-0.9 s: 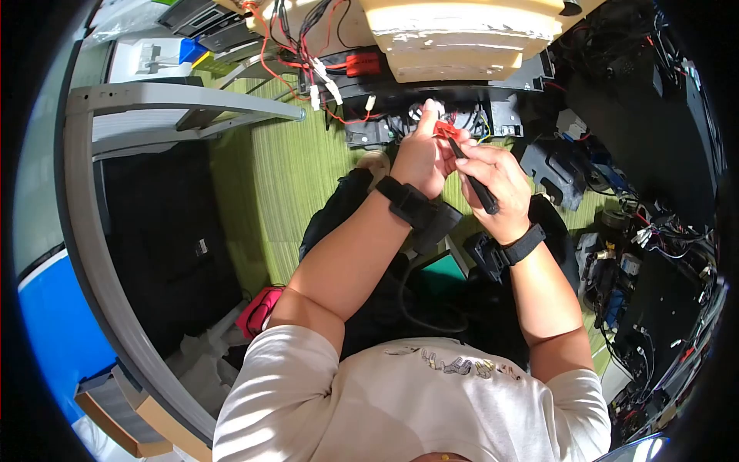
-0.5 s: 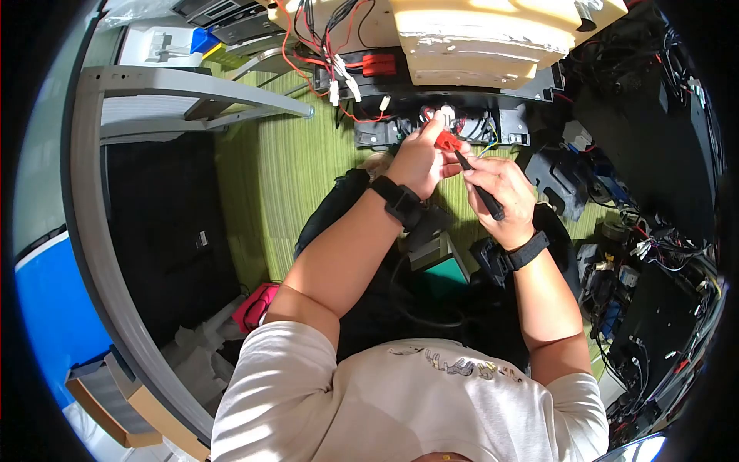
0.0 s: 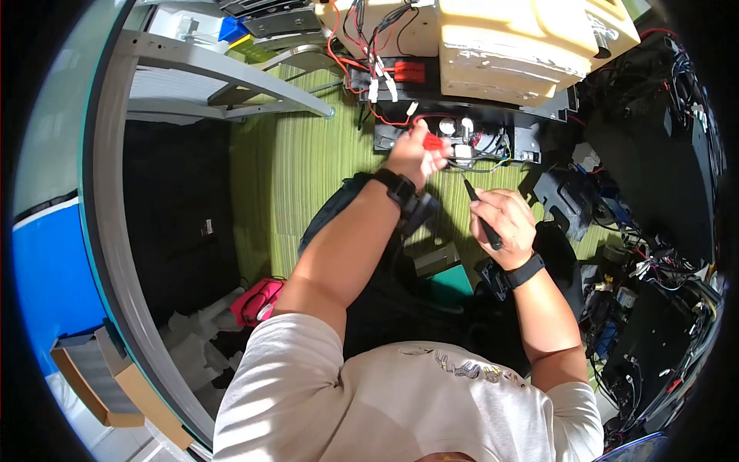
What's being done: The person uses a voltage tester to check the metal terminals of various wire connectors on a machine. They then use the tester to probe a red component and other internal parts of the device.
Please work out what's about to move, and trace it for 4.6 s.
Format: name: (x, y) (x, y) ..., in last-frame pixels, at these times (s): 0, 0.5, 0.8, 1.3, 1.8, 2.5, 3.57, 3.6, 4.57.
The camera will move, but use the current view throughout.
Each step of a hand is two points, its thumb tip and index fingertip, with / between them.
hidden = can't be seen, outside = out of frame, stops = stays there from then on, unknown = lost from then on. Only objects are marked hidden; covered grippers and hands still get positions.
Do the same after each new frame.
black pen-style voltage tester: (484, 218) (511, 204) (518, 202) (522, 200) (506, 172) (452, 134) (452, 149) stops
red power connector: (433, 142) (427, 156) (425, 162) stops
red power connector: (409, 72) (409, 72) (409, 72) (405, 78) (389, 118) (393, 112) (392, 112) (392, 111) (402, 115)
left hand: (423, 122)/(436, 134) (401, 149)/(393, 145) (419, 102)/(419, 93) (399, 90)/(406, 64) (391, 133)/(389, 104) (406, 121)/(389, 85) (405, 116)/(391, 90) (405, 116)/(391, 91) (389, 122)/(391, 95)
right hand: (477, 212)/(478, 203) (502, 198)/(506, 190) (507, 197)/(511, 187) (511, 195)/(516, 183) (487, 169)/(495, 155) (436, 134)/(440, 117) (435, 147)/(439, 131) stops

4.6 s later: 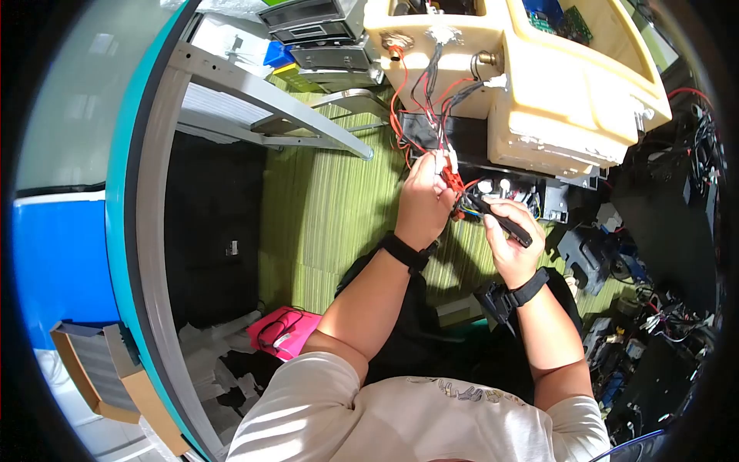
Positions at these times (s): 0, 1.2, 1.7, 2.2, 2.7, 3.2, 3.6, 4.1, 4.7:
black pen-style voltage tester: (503, 222) (532, 236) (595, 268) (623, 290) (658, 321) (640, 371) (636, 375) (634, 394) (653, 382)
red power connector: (453, 179) (434, 145) (447, 140) stops
left hand: (442, 187)/(447, 161) (430, 150)/(434, 134) (479, 178)/(479, 152) (552, 259)/(544, 256) (576, 273)/(573, 275) (606, 340)/(606, 335) (632, 373)/(632, 369) (671, 334)/(669, 330) (680, 332)/(684, 326)
right hand: (488, 218)/(495, 208) (520, 235)/(528, 223) (582, 269)/(592, 259) (613, 298)/(616, 295) (653, 325)/(650, 325) (647, 377)/(642, 373) (642, 382)/(637, 378) (638, 404)/(634, 398) (653, 391)/(653, 385)

